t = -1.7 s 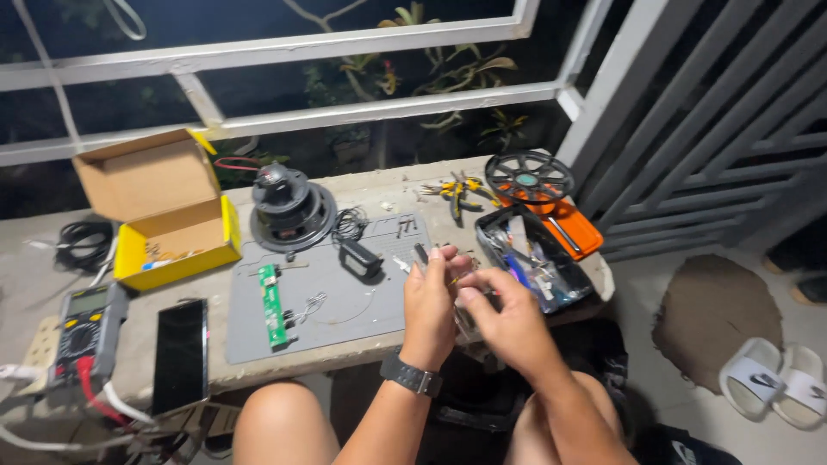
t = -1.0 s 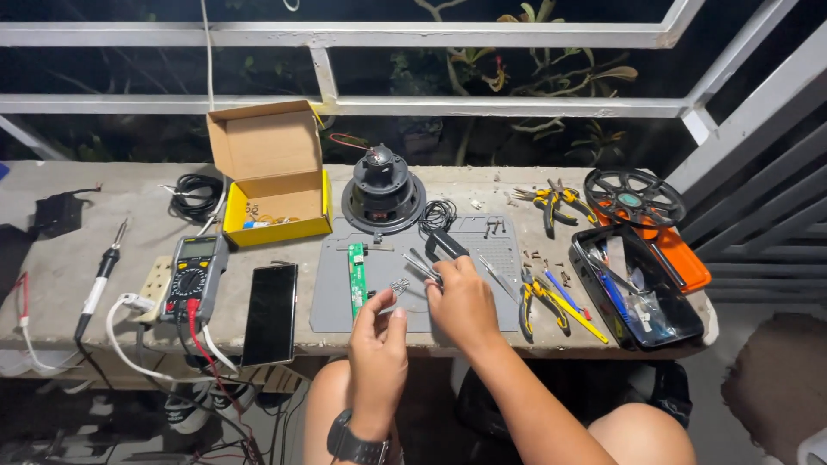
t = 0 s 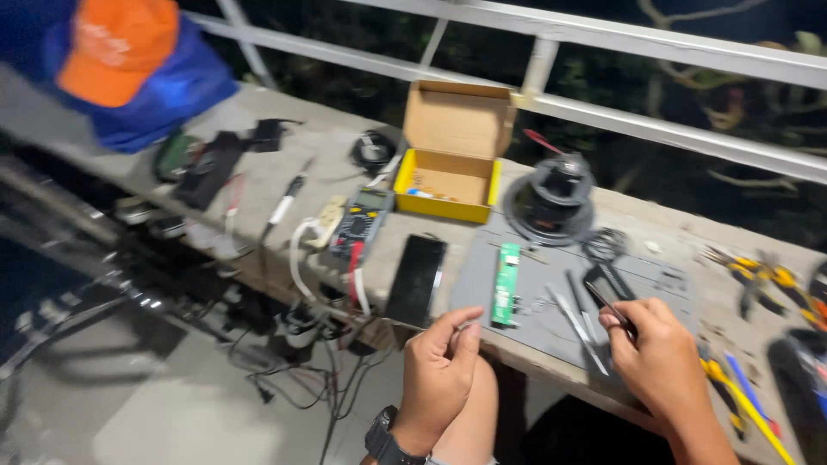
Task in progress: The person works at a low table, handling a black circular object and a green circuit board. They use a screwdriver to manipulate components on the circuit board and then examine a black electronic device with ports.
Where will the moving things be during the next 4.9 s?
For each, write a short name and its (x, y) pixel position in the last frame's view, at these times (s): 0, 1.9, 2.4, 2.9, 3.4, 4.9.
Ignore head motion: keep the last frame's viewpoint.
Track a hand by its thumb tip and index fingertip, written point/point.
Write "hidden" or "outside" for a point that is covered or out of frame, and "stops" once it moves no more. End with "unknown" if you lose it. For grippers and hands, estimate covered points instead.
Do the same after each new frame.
circuit board assembly with black oval panel: hidden (290, 181) outside outside outside outside
black-handled screwdriver: (614, 313) (488, 317) outside outside (727, 457) outside
left hand: (476, 329)/(485, 316) (241, 201)/(239, 232) (540, 440)/(554, 424) (559, 454)/(565, 461) outside/(582, 432) outside/(596, 449)
right hand: (612, 324)/(604, 315) (470, 332)/(464, 336) outside outside (682, 453)/(671, 448) (639, 460)/(624, 450)

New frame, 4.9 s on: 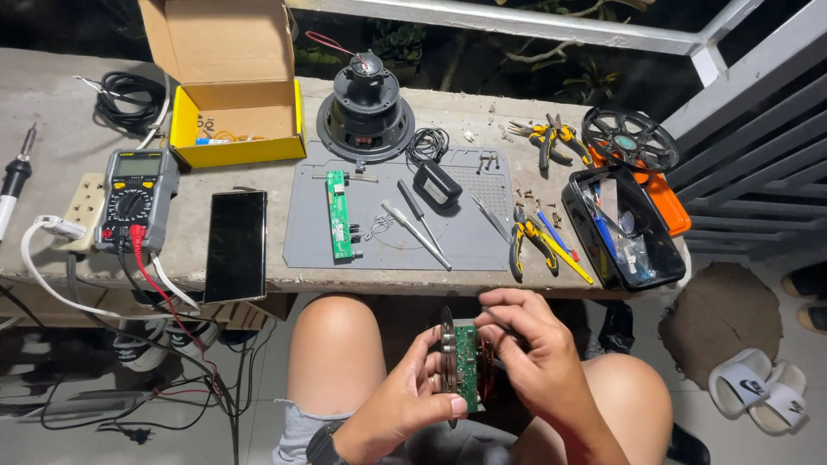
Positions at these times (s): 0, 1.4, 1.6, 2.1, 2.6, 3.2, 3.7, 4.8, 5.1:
circuit board assembly with black oval panel: (461, 366) (459, 366) (458, 367) (467, 369) (450, 346) (448, 344) (448, 344) (449, 351) (450, 352)
black-handled screwdriver: (504, 333) (499, 339) (494, 340) (511, 309) (524, 303) (513, 299) (499, 296) (471, 306) (471, 306)
left hand: (462, 402)/(460, 332) (467, 403)/(467, 334) (465, 401)/(468, 337) (458, 394)/(469, 339) (447, 373)/(449, 318) (445, 369)/(447, 317) (445, 369)/(445, 318) (450, 375)/(450, 323) (450, 377)/(452, 324)
right hand: (490, 327)/(478, 324) (482, 334)/(472, 334) (483, 335)/(473, 331) (514, 332)/(490, 287) (538, 353)/(514, 285) (504, 310)/(516, 272) (492, 311)/(529, 269) (467, 315)/(487, 293) (477, 316)/(484, 293)

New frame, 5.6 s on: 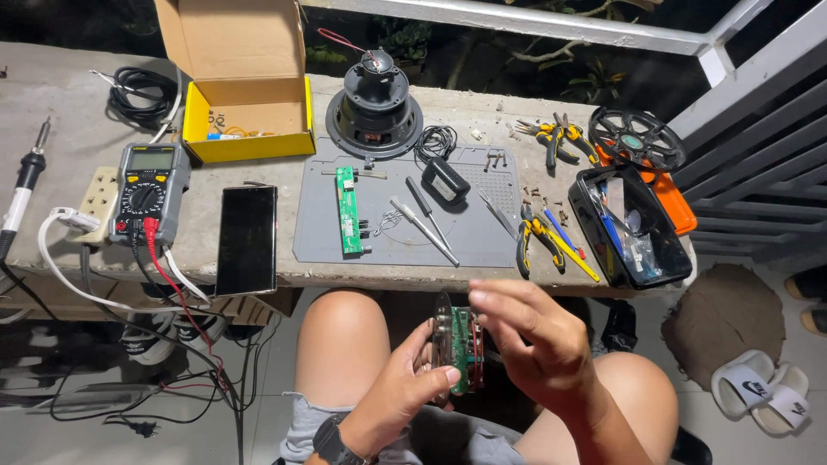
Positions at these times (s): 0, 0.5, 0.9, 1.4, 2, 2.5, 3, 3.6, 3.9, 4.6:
circuit board assembly with black oval panel: (457, 346) (458, 350) (459, 351) (459, 351) (458, 349) (453, 340) (448, 329) (439, 322) (430, 316) (431, 319)
black-handled screwdriver: (481, 310) (481, 311) (479, 311) (481, 308) (480, 307) (520, 253) (488, 153) (490, 153) (491, 153) (510, 375)
left hand: (458, 370)/(462, 321) (459, 376)/(460, 322) (460, 380)/(462, 326) (460, 377)/(462, 330) (459, 376)/(460, 331) (455, 362)/(450, 313) (429, 350)/(440, 300) (419, 347)/(436, 312) (422, 349)/(427, 299) (440, 360)/(427, 318)
right hand: (494, 315)/(477, 300) (491, 315)/(484, 295) (482, 319)/(484, 303) (479, 319)/(485, 293) (481, 309)/(478, 296) (503, 267)/(522, 228) (489, 149)/(481, 151) (480, 149)/(480, 149) (485, 154)/(493, 155) (484, 362)/(485, 367)

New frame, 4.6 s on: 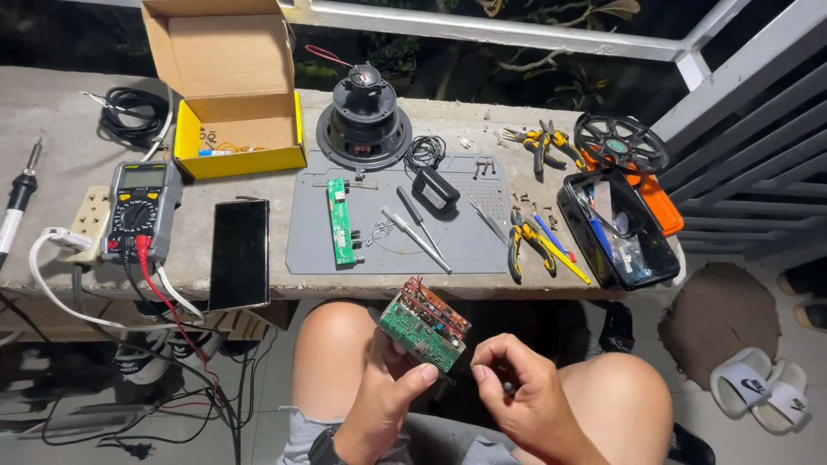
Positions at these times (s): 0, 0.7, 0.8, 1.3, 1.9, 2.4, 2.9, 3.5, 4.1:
circuit board assembly with black oval panel: (424, 327) (426, 332) (426, 332) (427, 329) (431, 330) (433, 333) (433, 336) (438, 342) (456, 351)
black-handled screwdriver: (504, 380) (483, 384) (483, 383) (488, 376) (491, 381) (486, 386) (486, 385) (515, 372) (526, 392)
left hand: (434, 367)/(420, 326) (430, 370)/(431, 335) (429, 370)/(426, 336) (443, 372)/(429, 324) (446, 372)/(432, 328) (448, 378)/(414, 354) (455, 366)/(452, 339) (469, 354)/(471, 352) (485, 368)/(485, 355)
right hand: (478, 367)/(479, 372) (469, 379)/(457, 361) (468, 378)/(455, 362) (473, 371)/(459, 357) (474, 371)/(471, 370) (469, 374)/(468, 367) (465, 375)/(460, 369) (490, 369)/(488, 364) (506, 383)/(494, 373)

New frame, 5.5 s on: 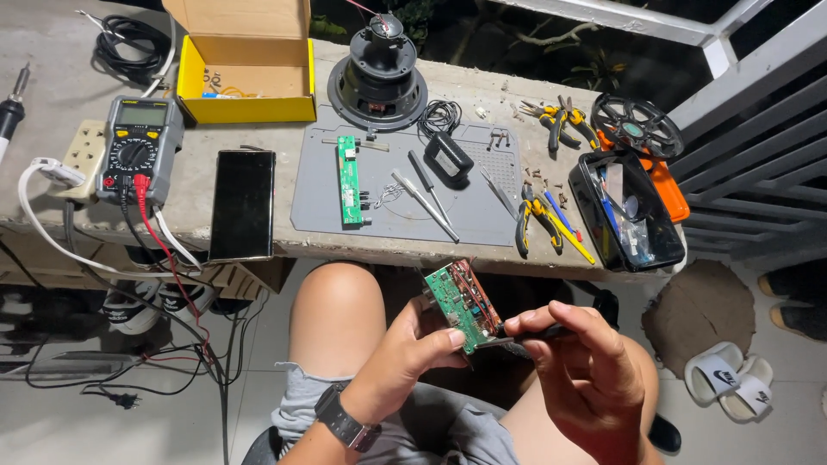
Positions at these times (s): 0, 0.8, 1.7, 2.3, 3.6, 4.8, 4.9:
black-handled screwdriver: (527, 336) (524, 327) (513, 342) (513, 340) (497, 340) stops
left hand: (461, 332)/(465, 297) (464, 340)/(460, 296) (465, 334)/(460, 297) (463, 334)/(460, 296) (460, 330)/(445, 298) stops
right hand: (537, 349)/(557, 306) (531, 335)/(553, 286) (514, 354)/(530, 326) (511, 352)/(532, 322) (489, 351)/(503, 327) stops

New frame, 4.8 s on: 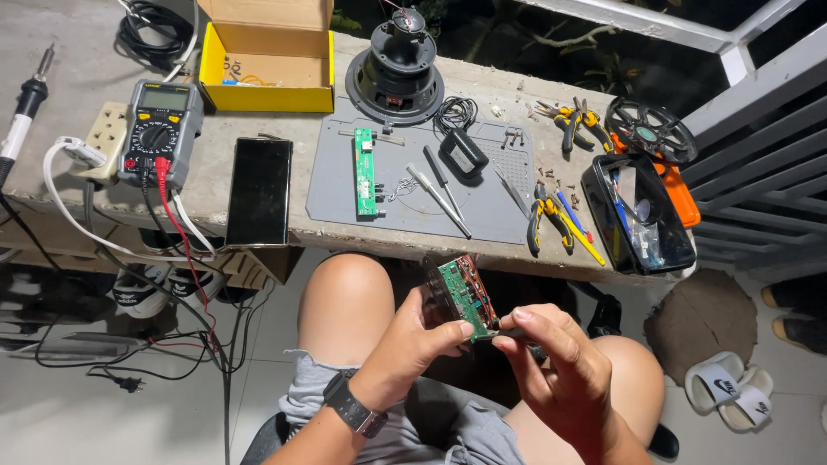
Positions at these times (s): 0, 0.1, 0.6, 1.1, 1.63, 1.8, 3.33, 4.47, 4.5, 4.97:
circuit board assembly with black oval panel: (461, 298) (461, 298) (458, 297) (456, 297) (457, 300) (454, 299) (462, 318) (408, 293) (409, 293) (418, 296)
black-handled screwdriver: (509, 333) (509, 335) (510, 332) (503, 335) (502, 339) (505, 338) (560, 274) (515, 217) stops
left hand: (468, 324)/(455, 295) (469, 323)/(457, 295) (465, 320)/(453, 292) (464, 321)/(455, 294) (463, 323)/(456, 297) (462, 322)/(454, 296) (432, 343)/(476, 301) (366, 276)/(462, 290) (366, 275)/(462, 289) (377, 283)/(466, 283)
right hand: (504, 342)/(520, 316) (498, 345)/(520, 320) (511, 345)/(519, 311) (505, 346)/(507, 321) (501, 346)/(509, 319) (494, 355)/(506, 315) (564, 294)/(575, 289) unknown

